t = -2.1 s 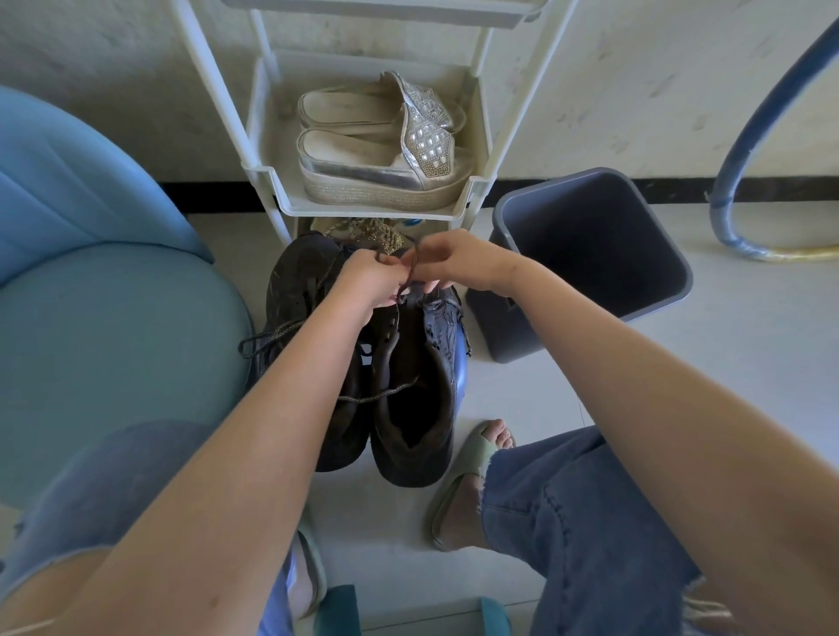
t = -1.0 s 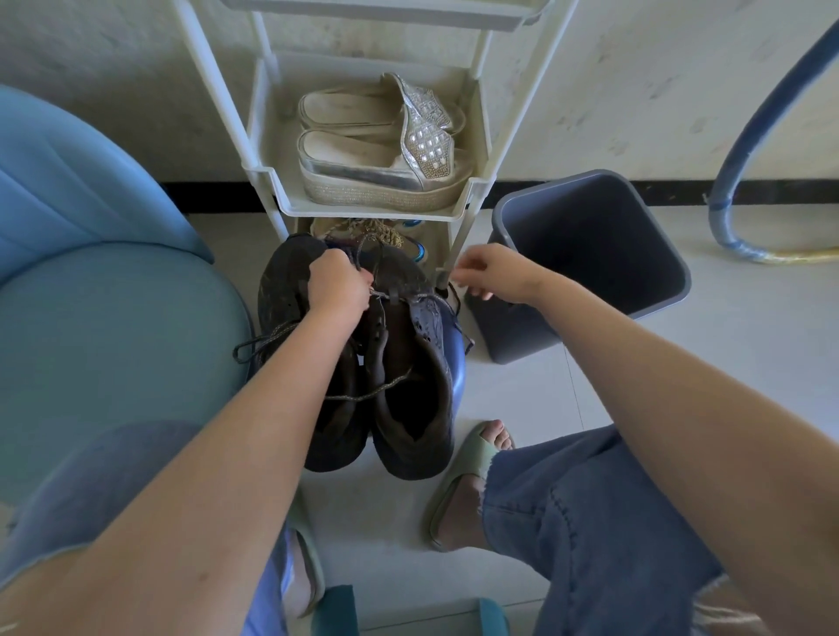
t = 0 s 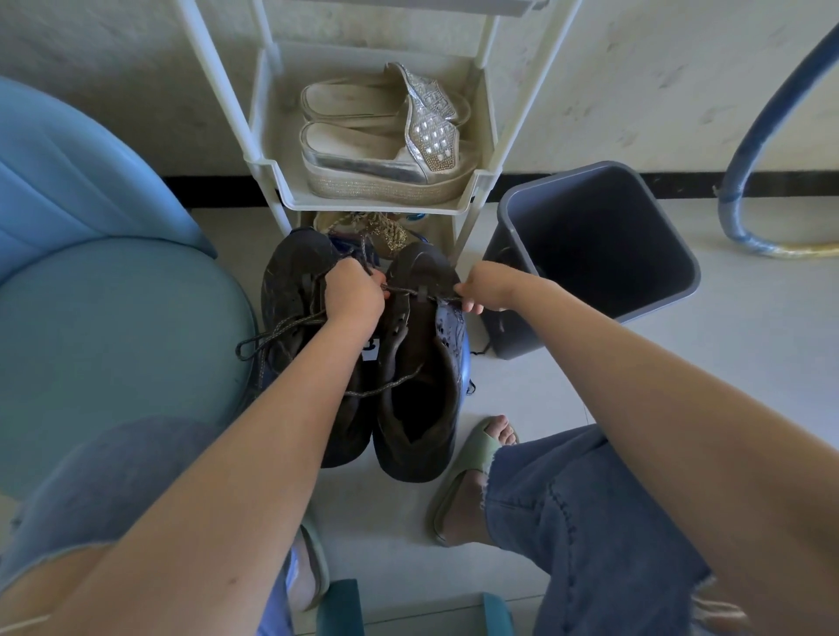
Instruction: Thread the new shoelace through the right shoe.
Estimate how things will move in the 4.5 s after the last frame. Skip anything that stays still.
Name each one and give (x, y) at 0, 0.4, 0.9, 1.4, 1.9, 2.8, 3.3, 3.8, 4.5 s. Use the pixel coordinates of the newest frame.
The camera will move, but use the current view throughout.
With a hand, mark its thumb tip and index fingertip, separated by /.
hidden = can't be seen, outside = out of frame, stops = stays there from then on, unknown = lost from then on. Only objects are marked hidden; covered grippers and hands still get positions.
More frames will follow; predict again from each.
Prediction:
dark shoelace: (419, 292) (414, 240) (434, 269) (447, 269) (420, 251) (411, 293) (404, 294) (401, 293) (394, 278)
left hand: (375, 270)/(379, 278) (395, 196)/(407, 216) (422, 203)/(436, 223) (414, 257)/(410, 243) (399, 224)/(412, 237) (404, 290)/(400, 282) (389, 287)/(394, 285) (391, 288)/(399, 289) (375, 252)/(380, 256)
right hand: (456, 279)/(467, 303) (416, 183)/(388, 216) (452, 234)/(437, 236) (442, 188)/(425, 205) (422, 246)/(430, 259) (420, 299)/(418, 301) (415, 304)/(419, 298) (411, 303)/(415, 300) (409, 274)/(392, 268)

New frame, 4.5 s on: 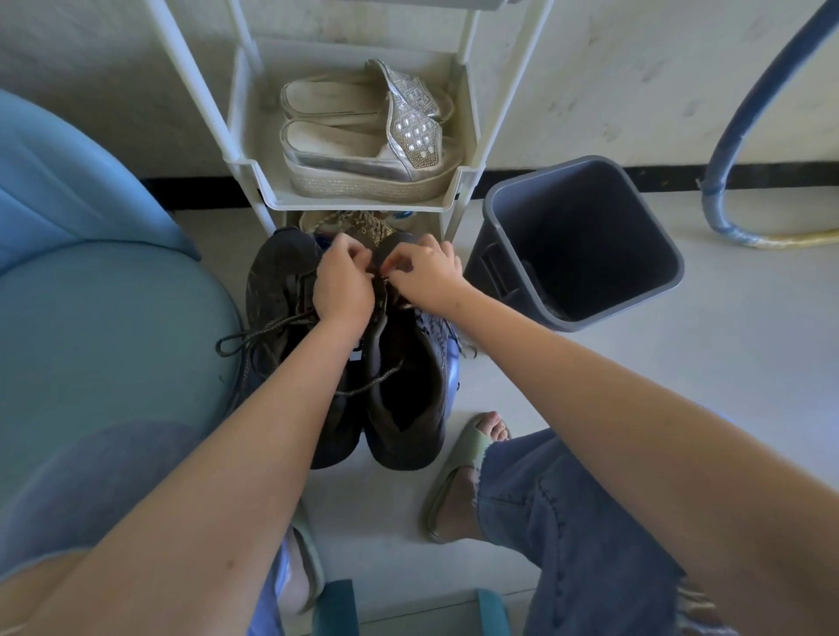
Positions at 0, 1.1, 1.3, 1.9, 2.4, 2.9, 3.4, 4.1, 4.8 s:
dark shoelace: (380, 277) (393, 284) (381, 289) (381, 233) (377, 277) (374, 280) (354, 244) (361, 230) (407, 247)
left hand: (359, 251)/(365, 255) (393, 284)/(375, 278) (369, 280)/(363, 282) (323, 214)/(332, 216) (387, 277)/(378, 282) (353, 261)/(354, 268) (343, 245)/(340, 268) (337, 215)/(310, 226) (398, 235)/(378, 215)
right hand: (394, 272)/(378, 267) (407, 273)/(376, 265) (384, 293)/(368, 280) (370, 278)/(377, 281) (371, 250)/(373, 262) (358, 300)/(385, 270) (365, 308)/(364, 273) (368, 299)/(367, 278) (414, 270)/(394, 251)

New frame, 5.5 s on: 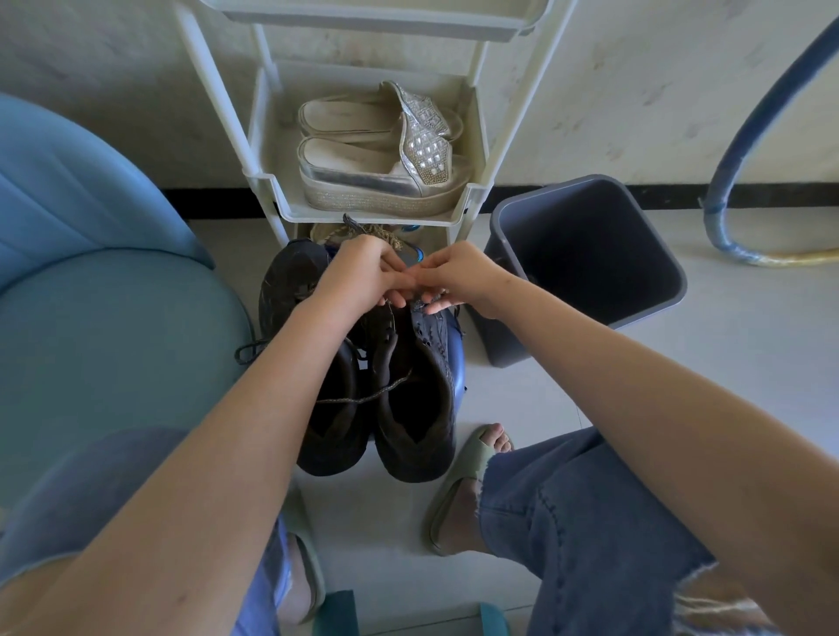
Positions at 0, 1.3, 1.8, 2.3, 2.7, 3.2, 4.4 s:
dark shoelace: (400, 286) (409, 299) (414, 302) (424, 304) (436, 302) (424, 309) (420, 305)
left hand: (410, 278)/(404, 276) (412, 309)/(414, 307) (412, 302)/(412, 302) (415, 304)/(414, 301) (408, 304)/(424, 291) (398, 315)/(399, 277) (396, 317)/(367, 284)
right hand: (413, 274)/(413, 286) (436, 320)/(427, 309) (434, 319)/(427, 309) (433, 314)/(430, 314) (449, 286)/(452, 285) (418, 320)/(428, 317) (434, 308)/(433, 296)

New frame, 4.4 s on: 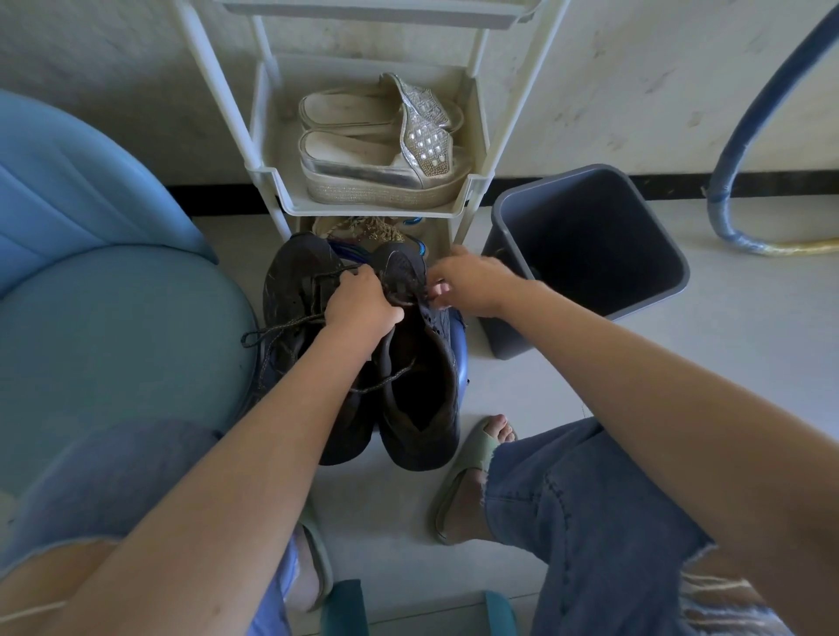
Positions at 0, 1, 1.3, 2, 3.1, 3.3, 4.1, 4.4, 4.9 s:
dark shoelace: (422, 296) (393, 307) (391, 306) (383, 311) (350, 258) (368, 255) (324, 241) (380, 288) (387, 290)
left hand: (399, 308)/(369, 276) (377, 309)/(383, 313) (370, 322)/(378, 305) (367, 322)/(380, 308) (301, 206)/(309, 209) (319, 216)/(328, 219) (282, 177)/(290, 190) (365, 252)/(378, 288) (366, 295)/(365, 306)
right hand: (436, 299)/(435, 287) (401, 301)/(401, 303) (398, 303)/(397, 307) (391, 305)/(389, 311) (374, 290)/(378, 287) (369, 299)/(372, 293) (382, 298)/(369, 300) (371, 269)/(365, 265) (399, 261)/(381, 245)

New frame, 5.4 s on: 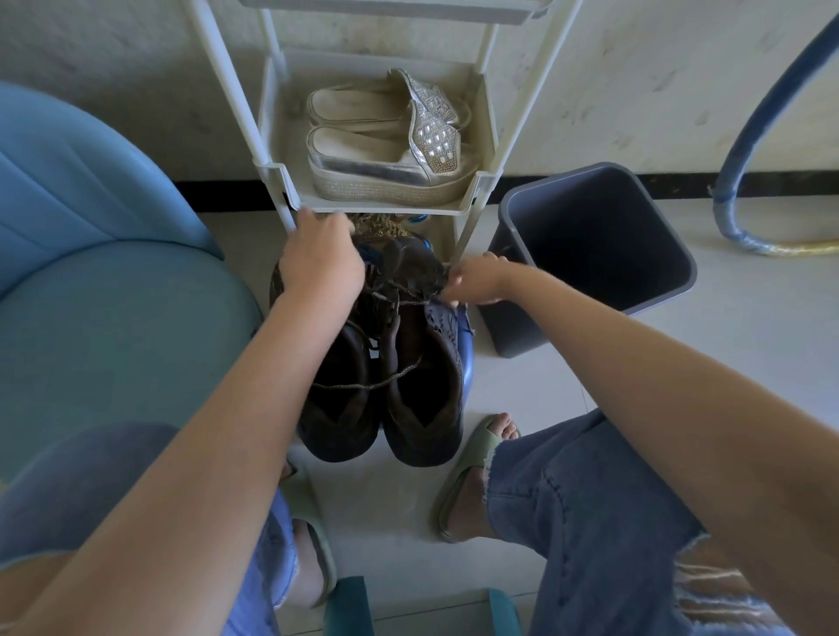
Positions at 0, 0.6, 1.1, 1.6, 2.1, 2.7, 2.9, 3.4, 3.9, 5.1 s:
dark shoelace: (409, 300) (434, 225) (444, 232) (432, 256) (434, 260) (444, 252) (452, 246) (437, 220) (411, 266) (413, 267)
left hand: (332, 244)/(342, 221) (390, 290)/(395, 269) (343, 229)/(353, 193) (414, 217)/(424, 215) (383, 228)/(398, 208) (432, 234)/(431, 163) (401, 198)/(388, 169) (440, 261)/(433, 242) (404, 245)/(410, 270) (396, 273)/(385, 288)
right hand: (443, 289)/(452, 297) (438, 138)/(419, 133) (426, 178)/(408, 160) (413, 211)/(403, 167) (422, 220)/(415, 179) (416, 205)/(409, 198) (439, 165)/(440, 154) (476, 165)/(489, 140) (423, 245)/(378, 221) (430, 223)/(427, 234)

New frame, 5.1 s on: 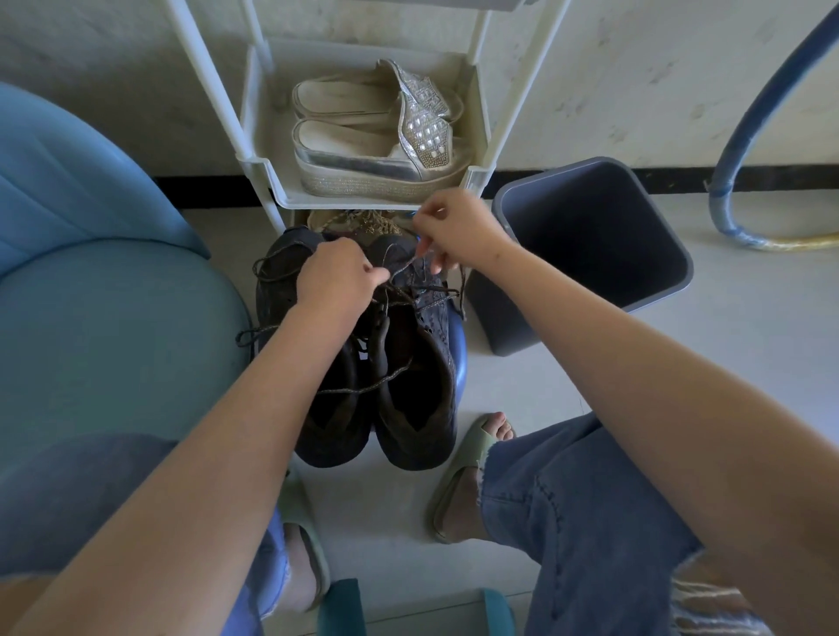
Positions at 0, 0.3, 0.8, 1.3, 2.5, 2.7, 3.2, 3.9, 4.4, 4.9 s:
dark shoelace: (404, 266) (393, 285) (394, 296) (388, 299) (382, 296) (380, 287) (364, 235) (341, 240) (382, 234) (377, 240)
left hand: (386, 273)/(374, 289) (400, 302)/(378, 308) (372, 294)/(379, 298) (365, 297)/(375, 289) (372, 287)/(371, 289) (340, 247)/(345, 247) (372, 284)/(377, 284) (323, 174)/(343, 178) (387, 291)/(398, 277) (343, 211)/(363, 218)
right hand: (421, 220)/(417, 232) (395, 266)/(398, 280) (402, 270)/(387, 275) (404, 290)/(404, 298) (394, 287)/(390, 294) (388, 273)/(379, 267) (376, 169)/(373, 176) (350, 246)/(355, 259) (384, 150)/(376, 161) (392, 185)/(384, 196)

